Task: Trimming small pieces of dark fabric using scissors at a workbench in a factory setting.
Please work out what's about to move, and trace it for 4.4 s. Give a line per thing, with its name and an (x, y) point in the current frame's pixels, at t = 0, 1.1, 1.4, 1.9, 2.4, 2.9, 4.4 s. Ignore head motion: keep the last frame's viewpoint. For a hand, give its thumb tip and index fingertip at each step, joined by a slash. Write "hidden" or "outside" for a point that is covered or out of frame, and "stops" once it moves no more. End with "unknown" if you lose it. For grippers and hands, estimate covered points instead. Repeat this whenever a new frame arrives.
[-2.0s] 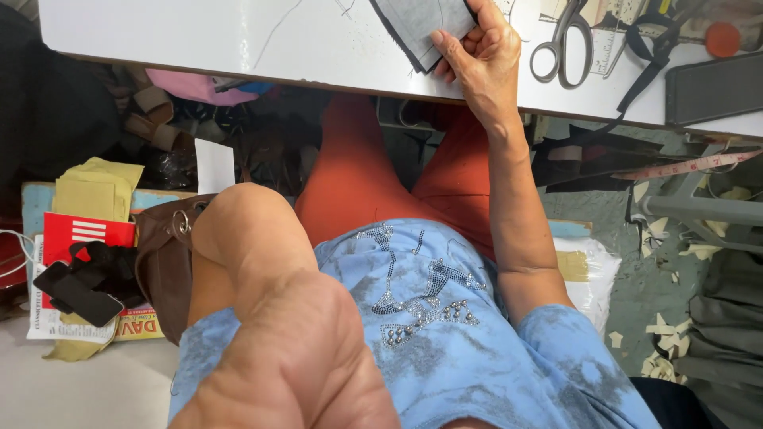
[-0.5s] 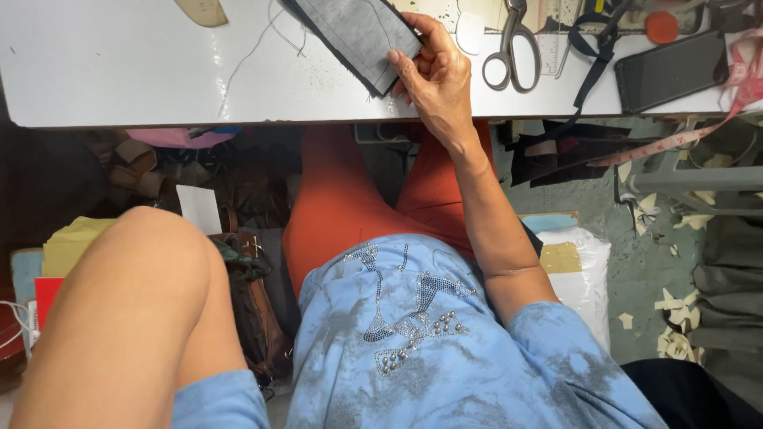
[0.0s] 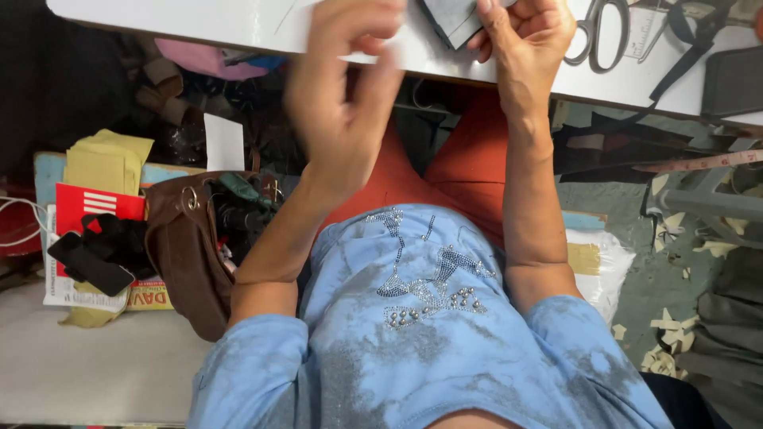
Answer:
gray and black stitched fabric piece: (453, 14) hidden hidden hidden (382, 7) (429, 9) (459, 15)
large metal tailor scissors: (598, 12) (601, 13) outside (519, 89) (476, 83) (480, 81) (493, 85)
right hand: outside/(498, 10) (605, 40)/(614, 30) (631, 31)/(649, 22) (510, 150)/(519, 157) (460, 154)/(466, 156) (460, 150)/(472, 156) (460, 143)/(477, 164)

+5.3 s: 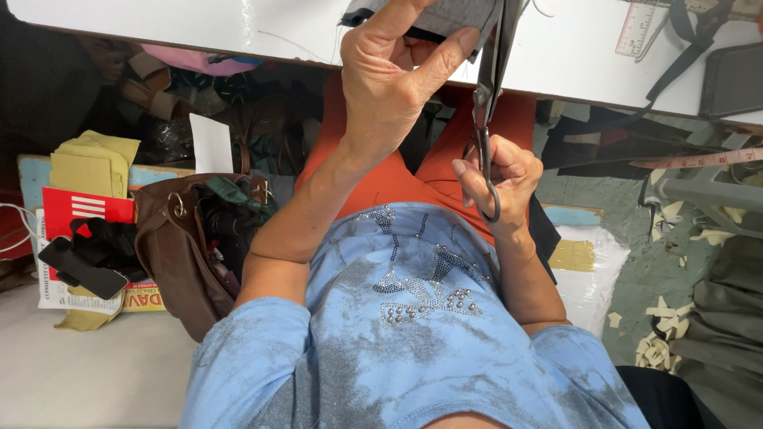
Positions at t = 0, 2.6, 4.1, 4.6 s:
gray and black stitched fabric piece: (444, 14) hidden (451, 45) (454, 53)
large metal tailor scissors: (483, 101) (477, 122) (482, 112) (482, 110)
right hand: (454, 161)/(476, 179) (454, 180)/(475, 198) (459, 174)/(475, 186) (453, 167)/(477, 186)

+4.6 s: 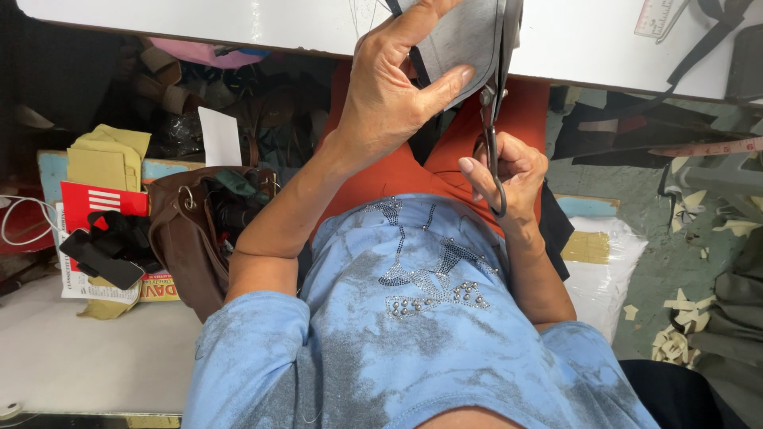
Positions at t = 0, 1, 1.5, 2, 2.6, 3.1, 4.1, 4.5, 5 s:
gray and black stitched fabric piece: (459, 38) hidden hidden (438, 42) (447, 33) (454, 47) (448, 57) (450, 57) (442, 59)
large metal tailor scissors: (489, 98) (478, 113) (479, 110) (479, 110) (481, 106) (487, 100) (489, 99) (490, 99) (489, 106)
right hand: (460, 157)/(484, 177) (465, 179)/(471, 187) (461, 173)/(475, 184) (455, 172)/(478, 186) (454, 163)/(475, 185) (455, 158)/(481, 180) (466, 168)/(481, 175) (464, 163)/(483, 178) (465, 164)/(488, 183)

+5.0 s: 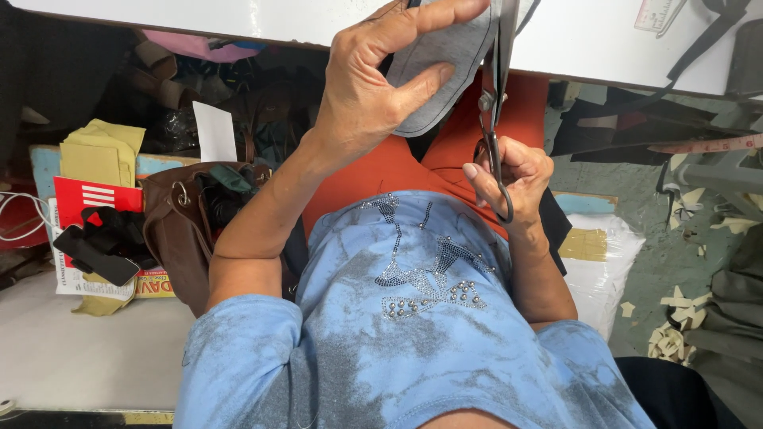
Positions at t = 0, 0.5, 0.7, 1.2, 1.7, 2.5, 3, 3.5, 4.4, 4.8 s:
gray and black stitched fabric piece: (441, 54) (430, 51) (430, 54) (422, 50) (417, 48) (412, 65) (408, 82) (408, 56) (433, 47) (433, 51)
large metal tailor scissors: (489, 102) (489, 104) (490, 101) (488, 102) (490, 109) (484, 114) (479, 120) (494, 107) (477, 107) (477, 105)
left hand: (446, 67)/(471, 10) (426, 66)/(469, 18) (429, 69)/(472, 20) (416, 64)/(465, 18) (407, 59)/(460, 18) (391, 77)/(453, 37) (378, 97)/(449, 65) (411, 64)/(431, 19) (457, 46)/(437, 23) (453, 48)/(445, 23)
right hand: (465, 162)/(487, 181) (465, 165)/(490, 183) (465, 163)/(490, 179) (466, 163)/(492, 180) (472, 169)/(493, 185) (467, 173)/(492, 188) (463, 180)/(491, 194) (468, 165)/(489, 187) (464, 180)/(466, 187) (462, 179)/(467, 185)

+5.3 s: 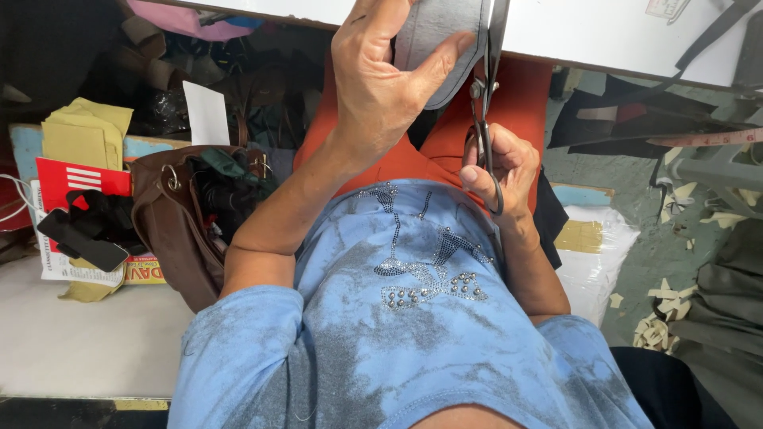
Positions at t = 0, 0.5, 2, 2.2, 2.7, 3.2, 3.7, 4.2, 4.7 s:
gray and black stitched fabric piece: (439, 26) (442, 28) (447, 31) (448, 39) (445, 41) (440, 40) (435, 43) (426, 40) (426, 51)
large metal tailor scissors: (479, 91) (481, 94) (484, 99) (487, 97) (486, 102) (486, 107) (489, 112) stops
left hand: (464, 33)/(434, 10) (465, 38)/(440, 1) (466, 46)/outside (470, 53)/outside (464, 57)/outside (455, 61)/outside (444, 64)/(471, 6) (433, 62)/(468, 14) (430, 70)/(467, 33)
right hand: (461, 165)/(471, 170) (460, 166)/(476, 174) (460, 159)/(484, 180) (462, 160)/(488, 177) (463, 161)/(488, 182) (466, 166)/(491, 187) stops

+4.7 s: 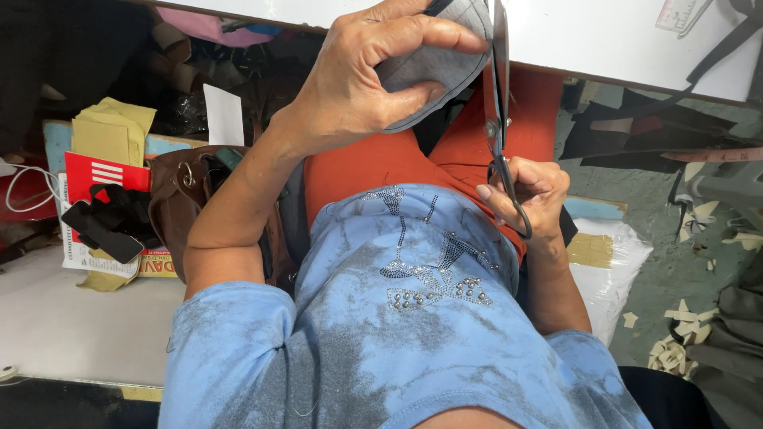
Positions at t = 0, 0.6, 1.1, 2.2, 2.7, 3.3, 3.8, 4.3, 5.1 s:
gray and black stitched fabric piece: (434, 64) (428, 70) (422, 72) (420, 75) (455, 68) (427, 60) (380, 16) (375, 6) (397, 12)
large metal tailor scissors: (496, 127) (495, 139) (493, 141) (511, 117) (517, 70) (540, 57) (480, 109) (470, 103) (475, 98)
left hand: (438, 83)/(473, 48) (429, 85)/(468, 61) (418, 91)/(462, 64) (424, 93)/(456, 55) (473, 68)/(439, 32) (465, 88)/(455, 77) (453, 16)/(442, 6) outside (467, 8)/outside
right hand: (476, 183)/(499, 201) (479, 192)/(500, 205) (479, 193)/(505, 208) (485, 172)/(501, 192) (466, 131)/(479, 137) (497, 109)/(506, 121) (459, 184)/(462, 188) (447, 180)/(455, 176) (453, 172)/(454, 173)

